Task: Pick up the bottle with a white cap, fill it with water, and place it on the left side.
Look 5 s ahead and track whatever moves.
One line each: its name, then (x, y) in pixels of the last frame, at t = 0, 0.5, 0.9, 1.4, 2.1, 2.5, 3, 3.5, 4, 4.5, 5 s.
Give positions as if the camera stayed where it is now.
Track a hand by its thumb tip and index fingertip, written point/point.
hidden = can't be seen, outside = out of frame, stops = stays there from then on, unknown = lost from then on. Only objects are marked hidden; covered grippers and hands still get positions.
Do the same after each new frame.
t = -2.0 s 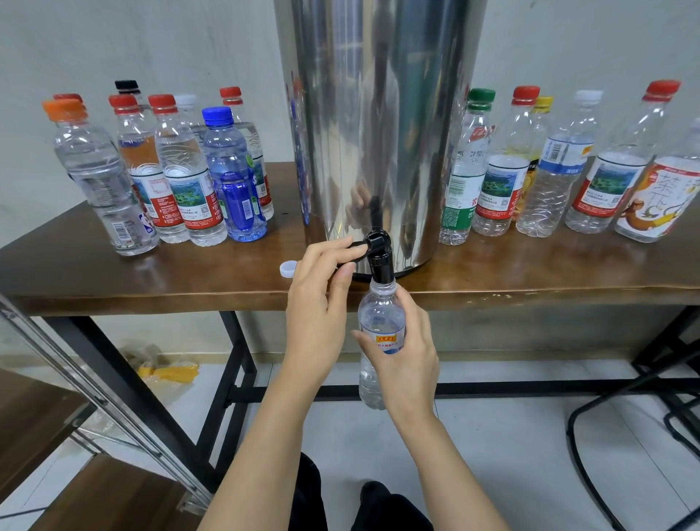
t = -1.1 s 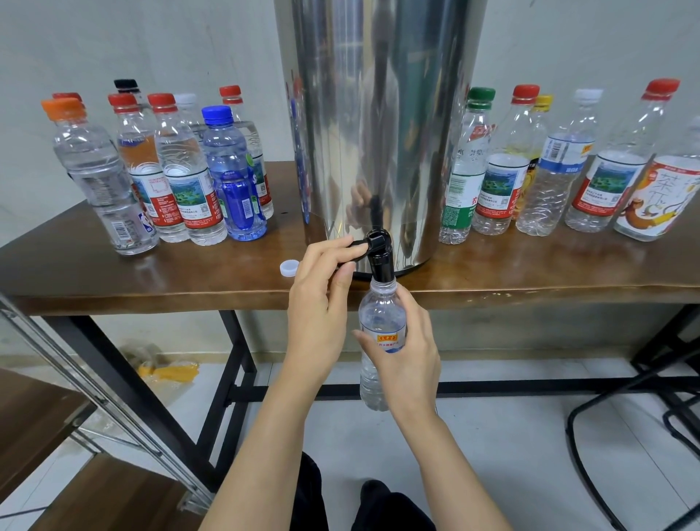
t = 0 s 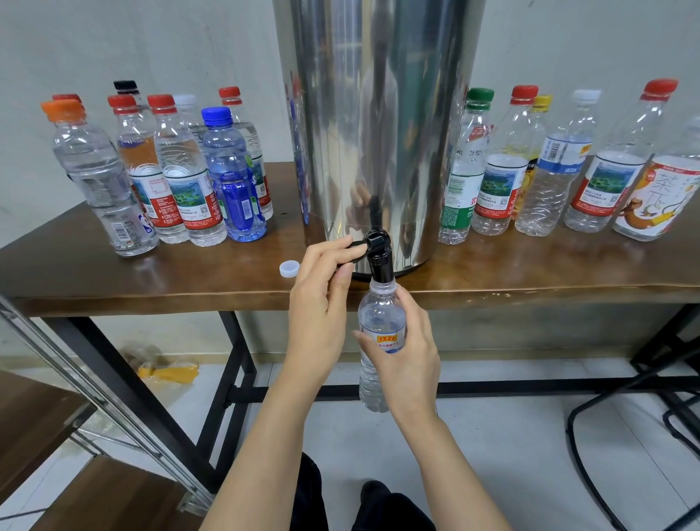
left hand: (343, 262)/(364, 246) (343, 262)/(363, 247) (343, 262)/(364, 247) (343, 262)/(363, 246) (343, 263)/(363, 247) (343, 262)/(363, 247) (343, 263)/(364, 248) (343, 263)/(363, 248) (353, 259)/(365, 245) (349, 260)/(362, 241) (354, 248)/(365, 237)

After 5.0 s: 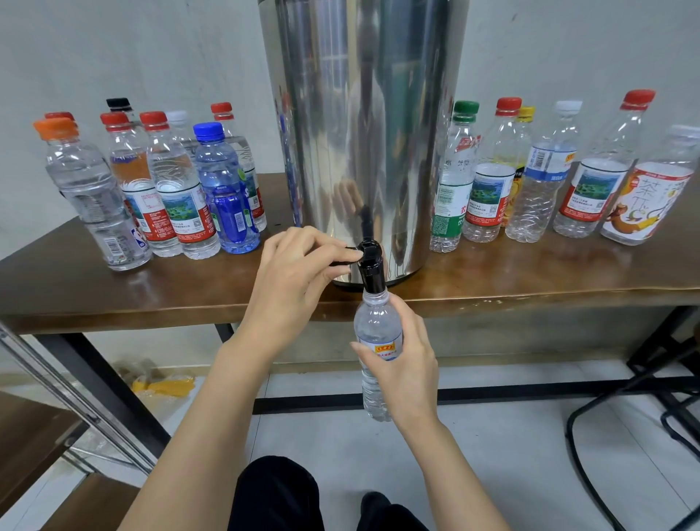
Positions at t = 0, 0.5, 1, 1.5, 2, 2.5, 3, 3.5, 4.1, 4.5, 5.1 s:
clear water bottle with blue, white and yellow label: (378, 351) (378, 351) (377, 358) (356, 369) (339, 369) (322, 366) (302, 362) (278, 332) (216, 212) (216, 200) (216, 200)
small translucent white bottle cap: hidden hidden (286, 280) (337, 296) (321, 305) (303, 298) (284, 296) (262, 263) (194, 136) (192, 129) (192, 129)
black dispenser tap lever: (352, 256) (363, 232) stops
left hand: (345, 260)/(356, 248) (332, 235)/(326, 214) (291, 279)/(288, 262) (345, 302)/(343, 282) (333, 314)/(329, 289) (317, 303)/(315, 289) (277, 288)/(290, 269) (238, 254)/(240, 237) (159, 237)/(160, 233) (171, 237)/(171, 233) (174, 239)/(175, 234)
right hand: (349, 345)/(384, 296) (351, 346)/(382, 301) (351, 355)/(379, 307) (328, 370)/(353, 314) (310, 371)/(337, 309) (290, 368)/(310, 306) (268, 365)/(294, 295) (243, 335)/(268, 263) (173, 194)/(211, 135) (196, 250)/(233, 180) (202, 243)/(234, 175)

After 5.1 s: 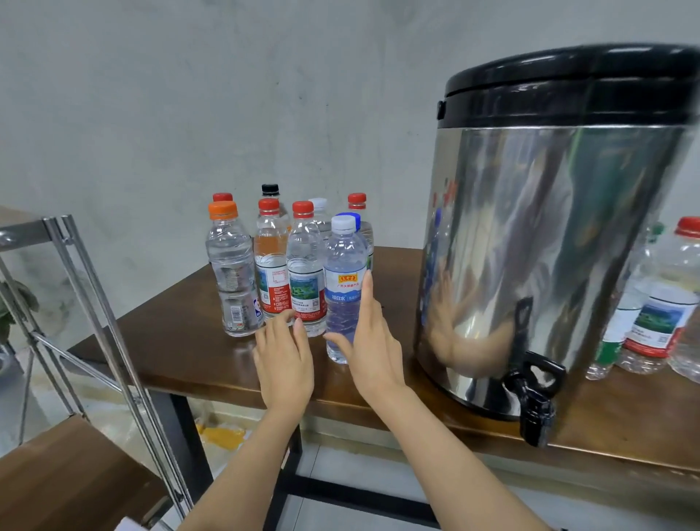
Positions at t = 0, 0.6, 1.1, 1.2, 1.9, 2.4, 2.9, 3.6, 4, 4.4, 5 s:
short bottle with red and white coconut label: outside outside outside outside outside outside outside (589, 455) (575, 456) (559, 481) (510, 505)
wide white bottle cap: hidden outside outside outside outside outside outside outside (502, 325) (399, 382) hidden
left hand: (296, 320)/(294, 313) (407, 346)/(416, 323) outside outside outside outside outside (695, 420)/outside (520, 325)/(495, 294) (411, 389)/(396, 363) (553, 384)/(556, 346)
right hand: (323, 330)/(368, 268) (450, 393)/(438, 361) outside outside outside outside outside (607, 488)/(661, 396) (579, 482)/(643, 406) (557, 498)/(605, 427) (507, 523)/(543, 451)

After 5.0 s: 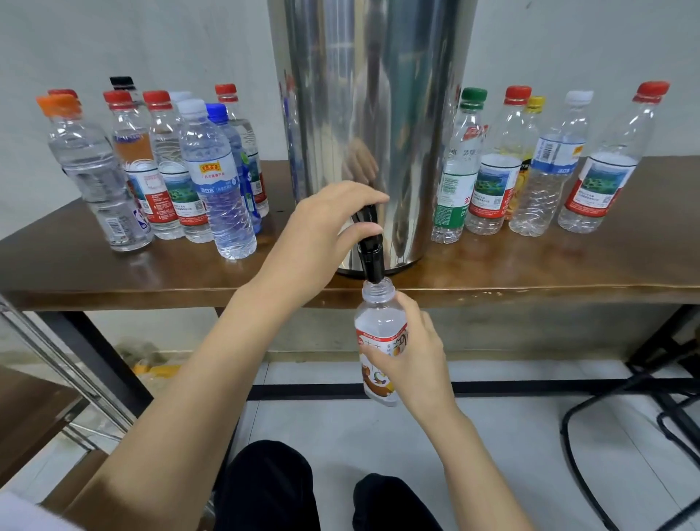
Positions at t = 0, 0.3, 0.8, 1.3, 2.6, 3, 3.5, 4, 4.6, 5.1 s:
short bottle with red and white coconut label: (382, 344) (378, 339) (376, 333) stops
black dispenser tap lever: (365, 217) (362, 222) (351, 253) (347, 244) stops
left hand: (374, 224)/(379, 195) (377, 223)/(367, 217) (373, 263)/(356, 255) (339, 256)/(351, 247) stops
right hand: (363, 346)/(390, 291) (358, 338)/(389, 282) (355, 335)/(385, 278) stops

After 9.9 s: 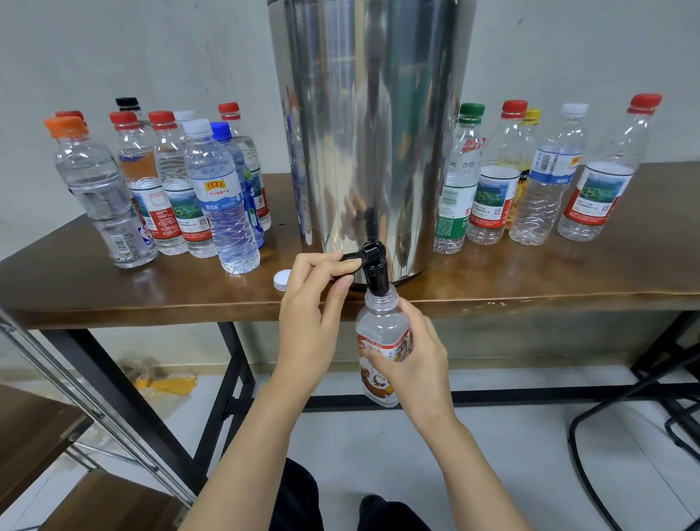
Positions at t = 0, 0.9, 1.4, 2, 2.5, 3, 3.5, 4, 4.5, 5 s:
short bottle with red and white coconut label: (383, 347) (382, 345) (384, 344) (381, 351) (354, 358) (344, 361) (336, 359) (319, 357) (295, 360) (269, 336)
wide white bottle cap: (282, 279) hidden hidden (289, 280) (339, 295) (336, 302) (334, 300) (308, 294) (279, 300) (264, 272)
black dispenser tap lever: (352, 259) (354, 256) (367, 231) stops
left hand: (342, 275)/(355, 261) (346, 262)/(359, 251) (341, 229)/(344, 204) (302, 282)/(294, 268) (350, 302)/(348, 281) (342, 311)/(350, 285) (336, 290)/(349, 285) (321, 297)/(309, 260) (298, 306)/(286, 268) (262, 308)/(255, 263)
right hand: (363, 353)/(392, 297) (362, 353)/(391, 297) (364, 352)/(392, 297) (362, 358)/(389, 304) (338, 368)/(355, 309) (329, 371)/(345, 307) (319, 366)/(339, 304) (302, 365)/(317, 297) (280, 372)/(290, 302) (256, 348)/(273, 278)

